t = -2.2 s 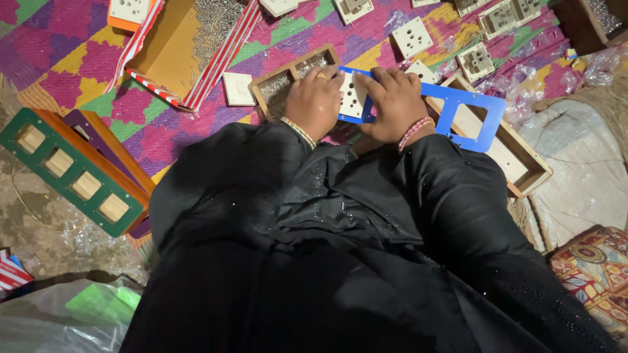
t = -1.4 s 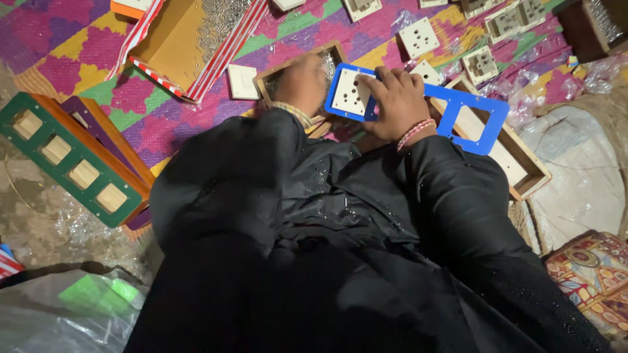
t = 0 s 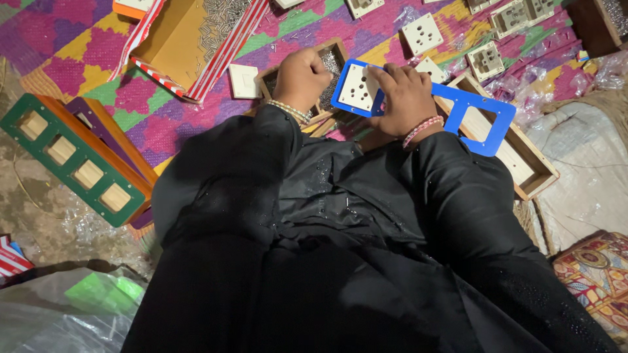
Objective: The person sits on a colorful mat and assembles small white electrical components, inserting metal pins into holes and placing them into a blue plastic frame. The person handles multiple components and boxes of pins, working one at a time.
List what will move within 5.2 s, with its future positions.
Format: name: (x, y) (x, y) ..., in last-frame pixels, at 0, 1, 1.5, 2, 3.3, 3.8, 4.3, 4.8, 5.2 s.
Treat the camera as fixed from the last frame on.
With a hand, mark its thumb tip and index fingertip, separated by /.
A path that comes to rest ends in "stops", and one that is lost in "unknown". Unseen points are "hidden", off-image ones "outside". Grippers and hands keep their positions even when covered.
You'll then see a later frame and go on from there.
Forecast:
blue plastic switch frame: (423, 107) (427, 107) (429, 107) (434, 104) (432, 110) (432, 114) (431, 113) (419, 110) (411, 111)
white electrical socket: (358, 87) (362, 85) (363, 83) (371, 76) (372, 80) (369, 87) (366, 89) (352, 100) (348, 114)
left hand: (331, 74)/(320, 74) (343, 87)/(338, 83) (341, 90)/(337, 87) (345, 99)/(347, 92) (291, 93)/(288, 90) (300, 103)/(298, 103) (306, 92)/(303, 93) (337, 87)/(339, 82) (353, 91)/(353, 88)
right hand: (373, 122)/(372, 67) (375, 119)/(376, 66) (376, 118)/(378, 65) (377, 113)/(385, 62) (379, 119)/(387, 68) (378, 121)/(383, 72) (379, 122)/(383, 70) (368, 132)/(374, 64) (363, 138)/(366, 68)

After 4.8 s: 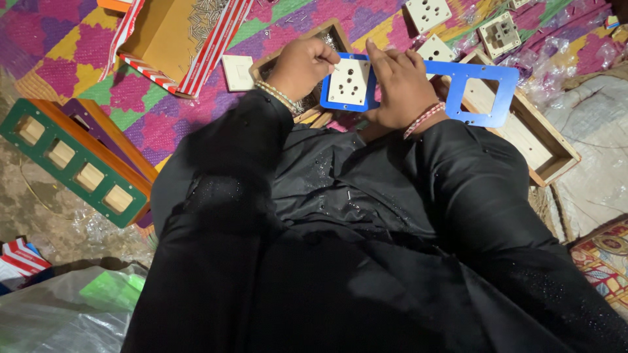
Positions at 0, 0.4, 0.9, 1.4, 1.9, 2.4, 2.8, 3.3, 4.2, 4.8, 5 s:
blue plastic switch frame: (420, 89) (411, 91) (411, 91) (435, 86) (457, 77) (456, 79) (453, 78) (445, 79) (407, 88) stops
white electrical socket: (348, 81) (344, 97) (343, 102) (358, 67) (392, 38) (386, 42) (385, 43) (374, 52) (342, 79) stops
left hand: (333, 67)/(335, 61) (349, 71)/(349, 67) (347, 78)/(346, 65) (306, 69)/(298, 66) (290, 76)/(287, 76) (329, 46)/(330, 47) (332, 48)/(333, 45) (328, 56)/(332, 46) (338, 84)/(339, 79) (330, 76)/(341, 64) (336, 77)/(339, 67)
right hand: (367, 115)/(370, 40) (362, 122)/(361, 45) (360, 127)/(353, 49) (375, 106)/(376, 32) (394, 79)/(424, 3) (393, 84)/(417, 6) (393, 86)/(412, 10) (386, 93)/(394, 21) (356, 113)/(347, 57) stops

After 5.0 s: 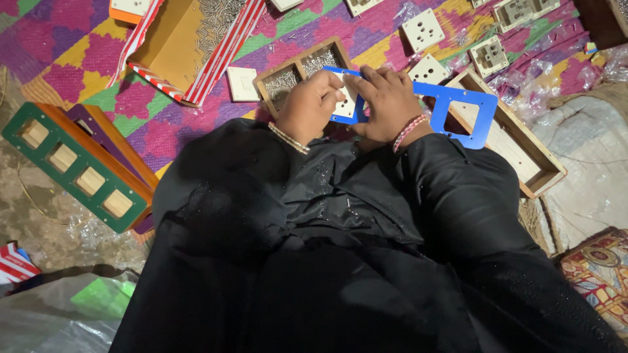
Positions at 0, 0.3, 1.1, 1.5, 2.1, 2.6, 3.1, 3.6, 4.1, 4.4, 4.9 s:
blue plastic switch frame: (406, 107) (407, 106) (418, 103) (423, 101) (385, 84) (358, 118) (365, 134) (377, 138) (416, 148) (415, 148) (403, 155)
white electrical socket: (344, 99) (342, 91) (357, 75) (363, 69) (347, 43) (339, 55) (350, 71) (366, 66) (403, 72) (398, 75) (371, 82)
two-compartment wooden tray of pins: (304, 79) (304, 79) (304, 79) (304, 79) (304, 79) (304, 79) (304, 79) (304, 79) (313, 91) (297, 105) (295, 100)
left hand: (337, 96)/(339, 86) (352, 106)/(345, 104) (356, 119)/(364, 98) (349, 115)/(365, 94) (330, 71)/(315, 40) (322, 62)/(327, 39) (334, 74)/(340, 50) (334, 81)/(337, 66) (336, 125)/(334, 117) (320, 125)/(318, 121) (331, 110)/(330, 112)
right hand: (358, 129)/(349, 77) (356, 126)/(351, 74) (369, 109)/(374, 57) (370, 106)/(378, 52) (338, 91)/(369, 31) (327, 113)/(347, 47) (322, 109)/(333, 54) (360, 93)/(374, 45) (410, 89)/(411, 61) (407, 85)/(403, 58) (380, 91)/(378, 67)

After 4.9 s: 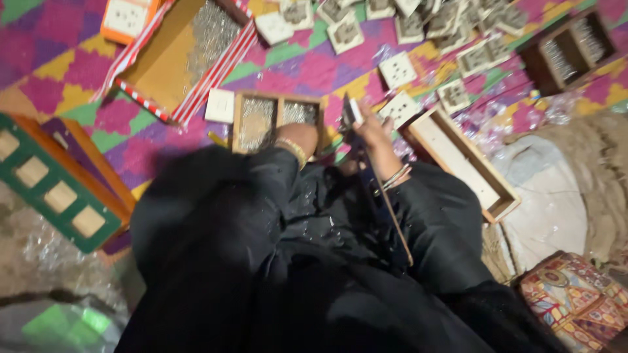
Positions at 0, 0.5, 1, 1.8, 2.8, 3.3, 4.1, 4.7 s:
white electrical socket: (350, 115) (349, 114) (342, 124) (330, 133) (331, 133) (329, 136) (328, 137) (334, 130)
left hand: (309, 136)/(308, 138) (311, 130)/(311, 132) (318, 115)/(315, 113) (332, 114)/(330, 112) (329, 115)/(322, 115) (328, 116)/(325, 116) (327, 115)/(324, 115) (327, 119)/(323, 120)
right hand: (359, 123)/(356, 101) (357, 122)/(352, 100) (361, 127)/(350, 107) (352, 129)/(336, 109) (352, 132)/(339, 117) (351, 131)/(337, 118) (352, 131)/(334, 117) (347, 132)/(334, 120)

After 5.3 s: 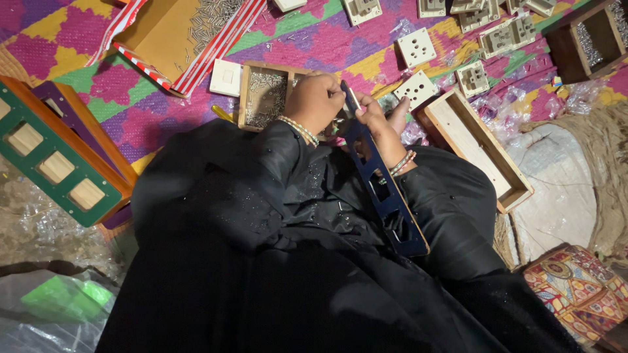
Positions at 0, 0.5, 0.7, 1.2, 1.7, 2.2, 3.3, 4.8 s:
white electrical socket: (348, 103) (349, 102) (350, 103) (350, 103) (341, 114) (342, 114) (342, 113) (348, 100)

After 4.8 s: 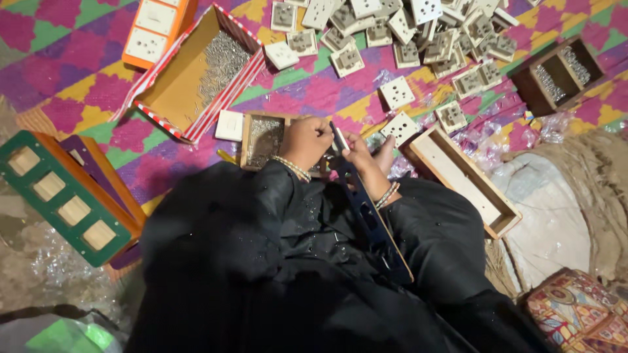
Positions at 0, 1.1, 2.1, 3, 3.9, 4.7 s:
blue plastic switch frame: (371, 206) (368, 206) (369, 207) (370, 208) (370, 209) (383, 197)
white electrical socket: (338, 143) (336, 145) (337, 146) (338, 147) (338, 148) (352, 142)
left hand: (331, 134)/(326, 133) (329, 134)/(325, 133) (331, 137)/(327, 136) (331, 137)/(327, 137) (332, 138)/(327, 137) (310, 159)/(308, 160)
right hand: (346, 153)/(339, 133) (347, 154)/(338, 138) (346, 155)/(337, 135) (346, 156)/(337, 135) (346, 156)/(337, 135) (378, 140)/(360, 121)

